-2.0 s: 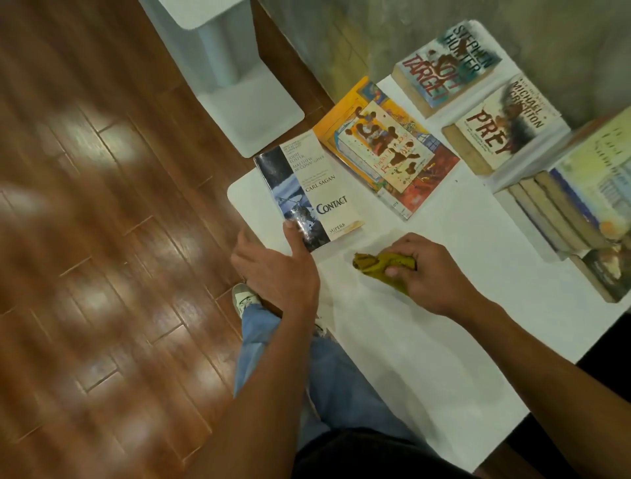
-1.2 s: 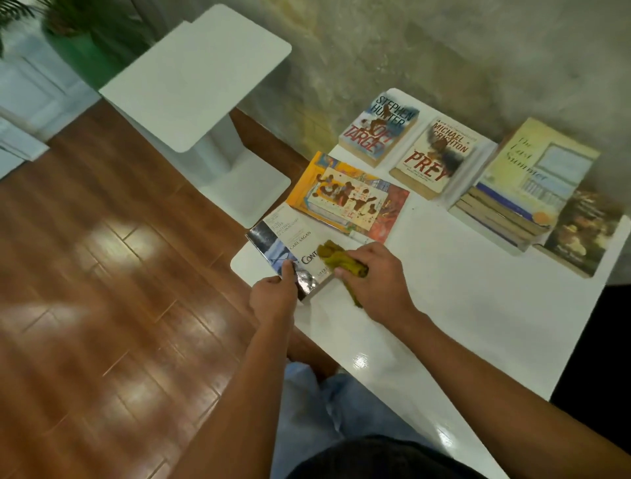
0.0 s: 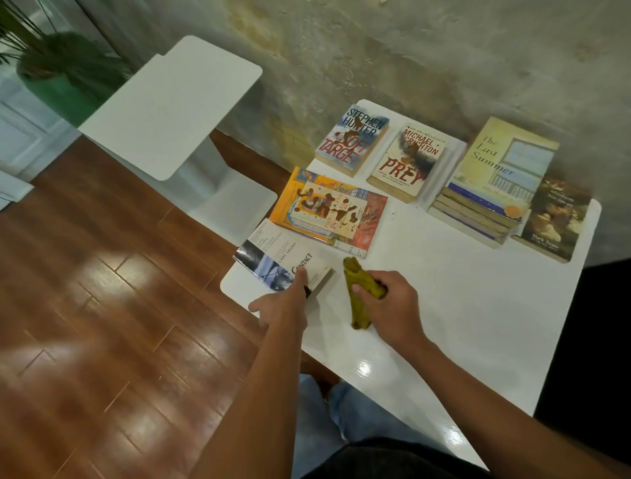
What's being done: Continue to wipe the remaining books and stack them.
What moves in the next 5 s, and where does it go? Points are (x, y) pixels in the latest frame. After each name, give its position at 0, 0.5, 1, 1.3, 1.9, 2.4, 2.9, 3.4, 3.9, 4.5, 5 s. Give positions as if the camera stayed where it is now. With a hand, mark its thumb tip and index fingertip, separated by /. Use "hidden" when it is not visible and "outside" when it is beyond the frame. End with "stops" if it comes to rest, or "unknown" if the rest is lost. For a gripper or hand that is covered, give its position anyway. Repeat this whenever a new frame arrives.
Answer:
Contact paperback book: (282, 259) (288, 255) (291, 254) (284, 267) (268, 251) (305, 226) (289, 215) (311, 194) (354, 184) (393, 155) (525, 165)
olive-yellow cleaning cloth: (361, 291) (353, 296) (333, 307) (337, 314) (384, 285) (380, 257) (402, 272) (469, 351) (433, 310) (467, 295) outside
left hand: (305, 266)/(269, 298) (279, 251)/(240, 276) (278, 248)/(245, 261) (263, 255)/(238, 270) (230, 244)/(242, 242) (263, 203)/(279, 205) (240, 179)/(266, 181) (248, 133)/(310, 142) (305, 111)/(342, 120) (341, 78)/(382, 96) (491, 76)/(548, 108)
right hand: (357, 286)/(362, 275) (355, 282)/(350, 276) (332, 290)/(324, 287) (339, 295)/(328, 291) (390, 267)/(375, 262) (370, 237)/(384, 223) (398, 247)/(417, 236) (481, 328)/(510, 300) (474, 301)/(458, 284) (448, 273)/(488, 237) outside

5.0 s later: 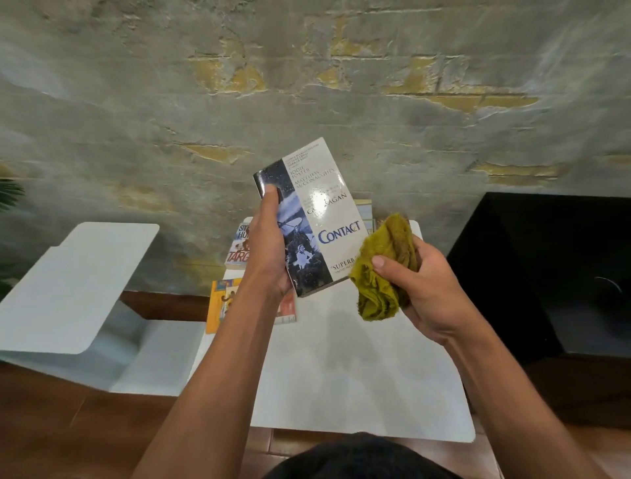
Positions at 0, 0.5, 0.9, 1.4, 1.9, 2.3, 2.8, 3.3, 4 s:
Contact paperback book: (314, 216) (352, 200) (374, 194) (382, 190) (395, 204) (402, 212) (401, 213) (385, 176) (404, 177)
olive-yellow cleaning cloth: (385, 267) (468, 259) (449, 237) (438, 229) (442, 212) (432, 198) (443, 137) (433, 206) (420, 174)
left hand: (277, 190)/(309, 193) (319, 166)/(331, 176) (342, 159)/(352, 166) (357, 147)/(367, 156) (376, 149)/(381, 162) (371, 150)/(370, 155) (375, 147)/(375, 170) (348, 119)/(359, 139) (375, 110)/(372, 133)
right hand: (375, 261)/(370, 239) (478, 250)/(451, 238) (441, 237)/(439, 216) (422, 224)/(430, 202) (417, 218)/(442, 195) (410, 201)/(439, 178) (420, 143)/(451, 121) (408, 216)/(444, 194) (396, 189)/(428, 163)

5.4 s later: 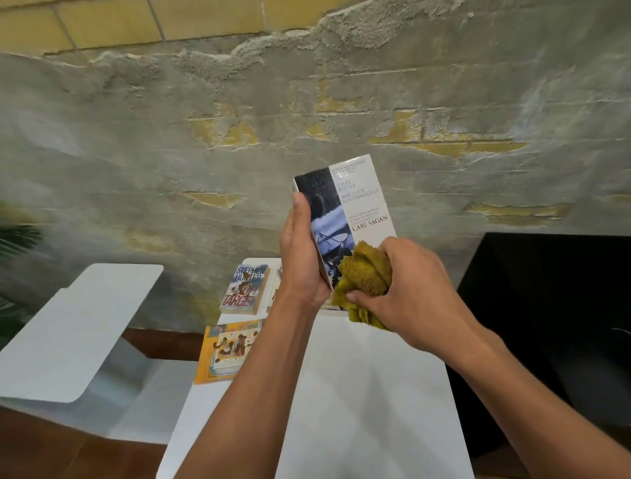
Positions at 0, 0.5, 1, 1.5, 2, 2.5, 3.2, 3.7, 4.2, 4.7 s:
Contact paperback book: (350, 229) (365, 246) (365, 264) (354, 257) (360, 236) (367, 215) (393, 298) (412, 300) (406, 281) (408, 283)
olive-yellow cleaning cloth: (364, 282) (354, 226) (353, 186) (446, 192) (466, 215) (444, 229) (485, 291) (486, 305) (481, 309) (481, 307)
left hand: (307, 194)/(337, 203) (297, 209)/(354, 204) (304, 210)/(343, 221) (307, 210)/(341, 225) (311, 193)/(358, 204) (321, 167)/(371, 186) (375, 288)/(390, 285) (407, 296)/(405, 298) (393, 272)/(397, 276) (413, 297)/(401, 288)
right hand: (342, 292)/(371, 267) (330, 227)/(363, 212) (332, 184)/(366, 173) (424, 179)/(457, 173) (446, 201)/(474, 196) (423, 215)/(449, 211) (473, 274)/(487, 275) (476, 296)/(484, 291) (474, 306)/(479, 298) (475, 304)/(478, 296)

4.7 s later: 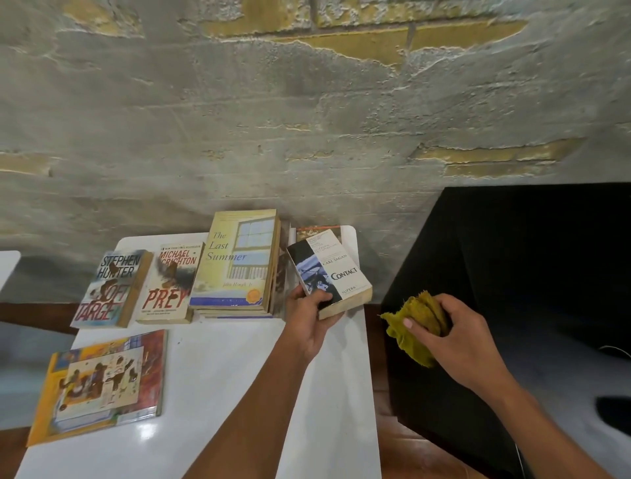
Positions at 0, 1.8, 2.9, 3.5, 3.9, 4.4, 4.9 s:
Contact paperback book: (329, 272) (318, 256) (317, 257) (315, 264) stops
olive-yellow cleaning cloth: (416, 327) (408, 339) (404, 343) (361, 358) (219, 362) (58, 405) (35, 435)
left hand: (333, 295)/(320, 278) (306, 281)/(308, 293) (304, 280)/(297, 284) (294, 282)/(310, 290) (192, 348)/(206, 337) (25, 427)/(41, 369) outside/(60, 379)
right hand: (407, 325)/(415, 305) (398, 339)/(405, 315) (393, 343)/(399, 323) (363, 337)/(361, 320) (227, 358)/(228, 316) (83, 377)/(103, 342) (45, 381)/(73, 399)

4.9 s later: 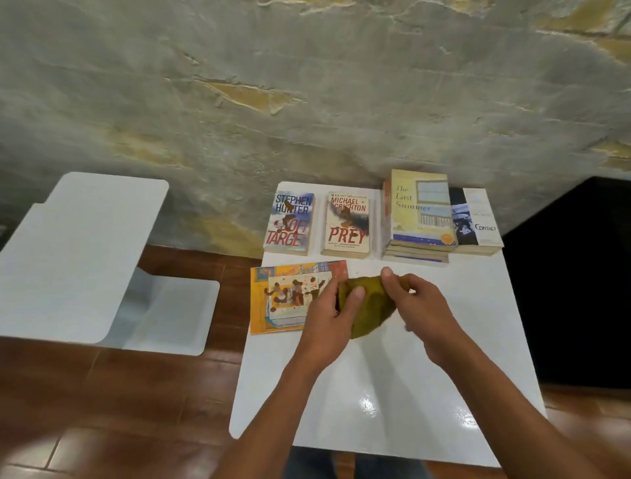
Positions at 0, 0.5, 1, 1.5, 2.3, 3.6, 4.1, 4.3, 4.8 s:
olive-yellow cleaning cloth: (367, 304) (370, 325) (362, 326) (361, 310) (349, 301) (341, 298) (340, 294) (340, 304) (334, 307)
left hand: (364, 283)/(358, 272) (344, 299)/(339, 306) (341, 312)/(341, 314) (289, 317)/(253, 318) (301, 316)/(250, 322) stops
right hand: (383, 266)/(381, 285) (359, 303)/(362, 305) (355, 303)/(345, 303) (346, 299)/(348, 289) (334, 291)/(343, 279) (328, 285)/(330, 271) (325, 284)/(327, 273) (325, 297)/(326, 284) (318, 306)/(321, 287)

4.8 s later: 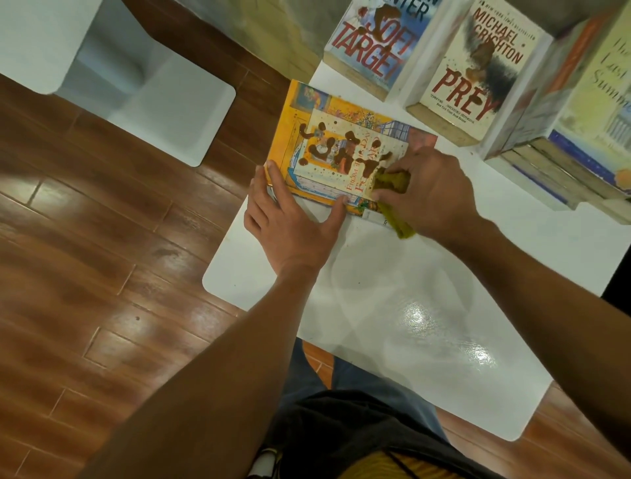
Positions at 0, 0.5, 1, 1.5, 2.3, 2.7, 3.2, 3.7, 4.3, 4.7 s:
olive-yellow cleaning cloth: (393, 201) (395, 196) (391, 202) (392, 201) (388, 206) (397, 194) (396, 188) (400, 184) (432, 176) (410, 172)
right hand: (372, 189)/(388, 164) (377, 168)/(394, 156) (376, 171)/(392, 166) (374, 170)/(392, 161) (373, 178)/(387, 170) (378, 164)/(400, 151) (378, 156)/(397, 148) (386, 153)/(402, 147) (413, 149)/(427, 131) (391, 146)/(402, 132)

